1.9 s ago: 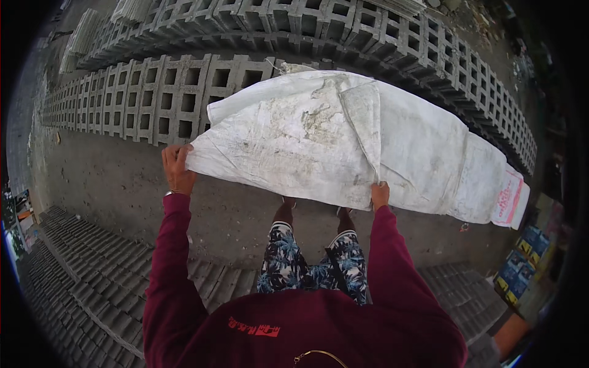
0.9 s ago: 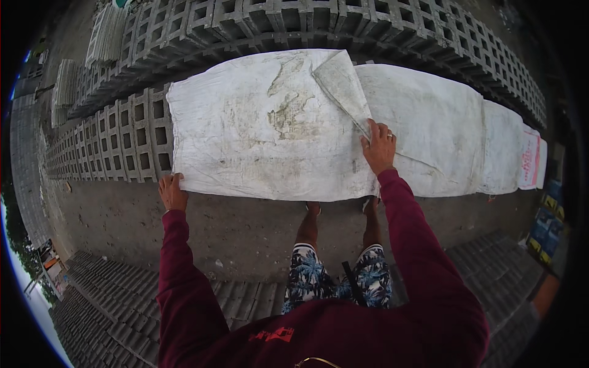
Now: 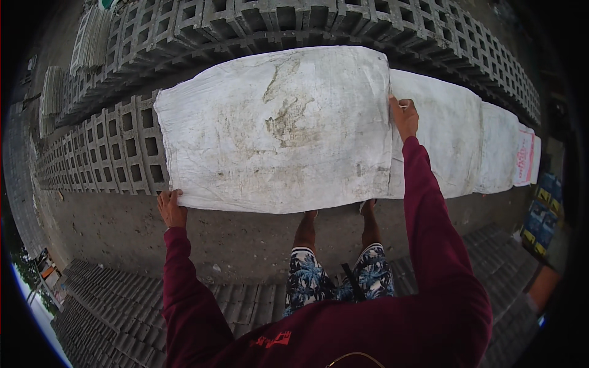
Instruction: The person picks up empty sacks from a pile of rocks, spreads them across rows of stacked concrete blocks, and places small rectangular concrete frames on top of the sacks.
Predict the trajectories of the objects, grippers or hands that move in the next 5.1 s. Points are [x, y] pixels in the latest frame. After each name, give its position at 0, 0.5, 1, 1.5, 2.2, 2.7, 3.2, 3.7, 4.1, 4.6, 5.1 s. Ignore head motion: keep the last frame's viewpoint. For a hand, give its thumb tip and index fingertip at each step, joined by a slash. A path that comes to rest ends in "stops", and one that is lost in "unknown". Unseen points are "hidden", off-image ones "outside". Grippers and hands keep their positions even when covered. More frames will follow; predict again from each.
stained white woven sack: [276, 131] [270, 136] [275, 135] [279, 133] [298, 122] stops
rectangular concrete frame: hidden hidden hidden hidden outside outside outside [420, 10] [475, 167] [471, 206] [485, 145]
left hand: [177, 205]/[179, 193] [177, 200]/[179, 188] [177, 198]/[176, 186] [182, 203]/[174, 183] [291, 99]/[273, 86] [296, 100]/[277, 86] [296, 101]/[277, 87] [294, 98]/[276, 84] [412, 151]/[407, 153] [468, 212]/[464, 213] [446, 223]/[444, 225]
right hand: [392, 97]/[401, 104] [394, 140]/[398, 142] [389, 142]/[393, 145] [386, 145]/[390, 148] [414, 61]/[415, 58] outside outside [456, 48]/[455, 53] [470, 210]/[468, 212] [470, 237]/[460, 245] [479, 168]/[478, 171]

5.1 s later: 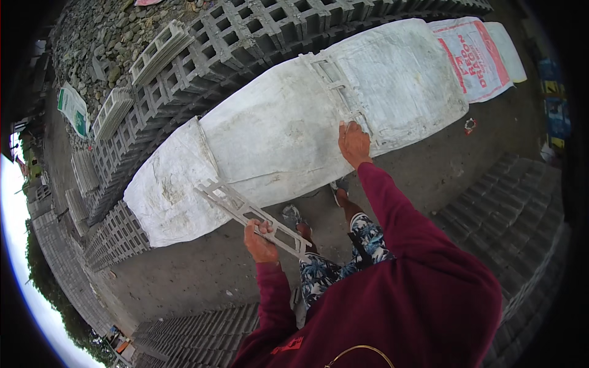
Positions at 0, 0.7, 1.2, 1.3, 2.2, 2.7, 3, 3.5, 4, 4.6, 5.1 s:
rectangular concrete frame: [253, 217] [351, 152] [450, 67] [443, 66] stops
left hand: [249, 223]/[257, 224] [358, 165]/[365, 166] [391, 170]/[385, 171] [374, 198]/[373, 199] [381, 173]/[381, 175] [488, 108]/[485, 109] [513, 93]/[509, 95] [504, 79]/[499, 80] [505, 83]/[500, 82] stops
right hand: [342, 128]/[350, 132] [377, 199]/[378, 184] [449, 84]/[452, 77] [444, 85]/[448, 77] [471, 222]/[470, 224] [505, 198]/[501, 199] [530, 168]/[526, 169] [547, 177]/[544, 179] [557, 138]/[555, 139] [555, 128]/[553, 130] [554, 136]/[553, 137]

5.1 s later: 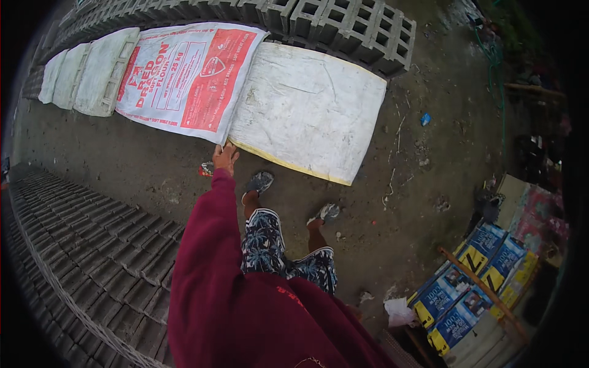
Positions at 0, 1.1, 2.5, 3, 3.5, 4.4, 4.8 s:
Red Dragon flour sack: [189, 81] [176, 82] stops
left hand: [228, 143]/[225, 138] [238, 118]/[235, 117] [390, 157]/[386, 159] [441, 31]/[438, 33] [412, 51]/[411, 55] outside outside
right hand: [343, 308]/[345, 307] [383, 270]/[380, 270] [471, 188]/[467, 188] [486, 107]/[484, 107] outside outside outside

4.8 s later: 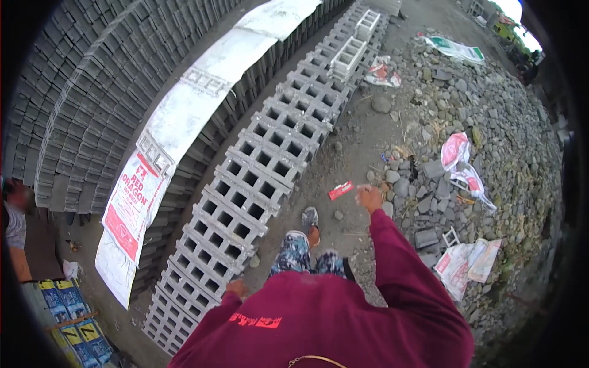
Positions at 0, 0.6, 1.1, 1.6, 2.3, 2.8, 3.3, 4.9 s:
rectangular concrete frame: [348, 54] [350, 48] [348, 52] [300, 83] [190, 243] [115, 255] [116, 248] hidden
rectangular concrete frame: hidden hidden hidden hidden [226, 277] outside outside [261, 253]
left hand: [243, 275]/[243, 276] [282, 278]/[282, 284] [300, 238]/[301, 246] [311, 115]/[321, 122] [239, 293]/[240, 290] outside outside [249, 262]/[247, 262]
right hand: [359, 187]/[358, 189] [339, 64]/[348, 66] [348, 65]/[355, 68] [337, 95]/[339, 101] [232, 238]/[239, 241] [142, 253]/[145, 252] [126, 250]/[127, 244] [351, 332]/[351, 335]

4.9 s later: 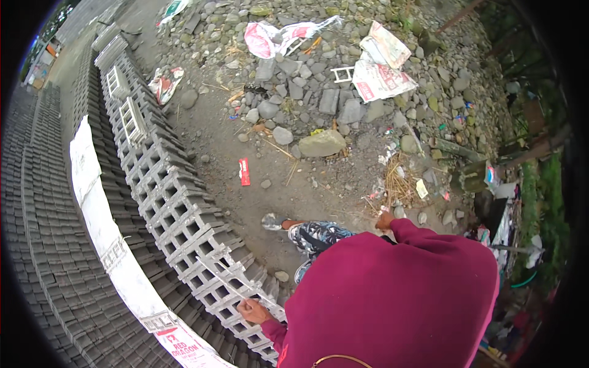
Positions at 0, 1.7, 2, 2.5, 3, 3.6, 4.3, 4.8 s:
rectangular concrete frame: [239, 290] [358, 263] [375, 315] outside outside outside stops
Ultra 50 cement sack: [379, 79] [380, 65] [351, 114] [219, 284] [249, 362] outside outside outside
left hand: [247, 301]/[248, 302] [373, 270]/[371, 274] [399, 311]/[399, 312] outside outside outside outside outside
right hand: [375, 222]/[380, 222] [394, 60]/[391, 54] [357, 74]/[356, 74] [212, 257]/[195, 246] outside outside outside outside

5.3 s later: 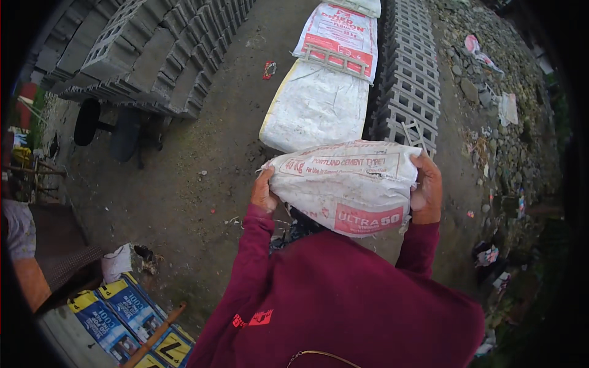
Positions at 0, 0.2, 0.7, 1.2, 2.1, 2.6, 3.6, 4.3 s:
rectangular concrete frame: hidden hidden hidden hidden hidden [346, 50] [308, 89] [316, 96]
Ultra 50 cement sack: [342, 187] [330, 151] [322, 40] [310, 112] [308, 107] [308, 107] [307, 115] [297, 110]
left hand: [271, 164]/[278, 157] [259, 127]/[266, 123] [238, 13]/[246, 14] [265, 120]/[267, 127] [312, 55]/[313, 50] [325, 43]/[325, 39] [304, 64]/[305, 63] [311, 65]/[309, 63]
right hand: [417, 150]/[411, 143] [403, 97]/[398, 94] [400, 18]/[397, 19] [351, 139]/[359, 144] [259, 121]/[260, 123] [306, 63]/[304, 67] [305, 89]/[301, 90] [305, 91]/[294, 88]

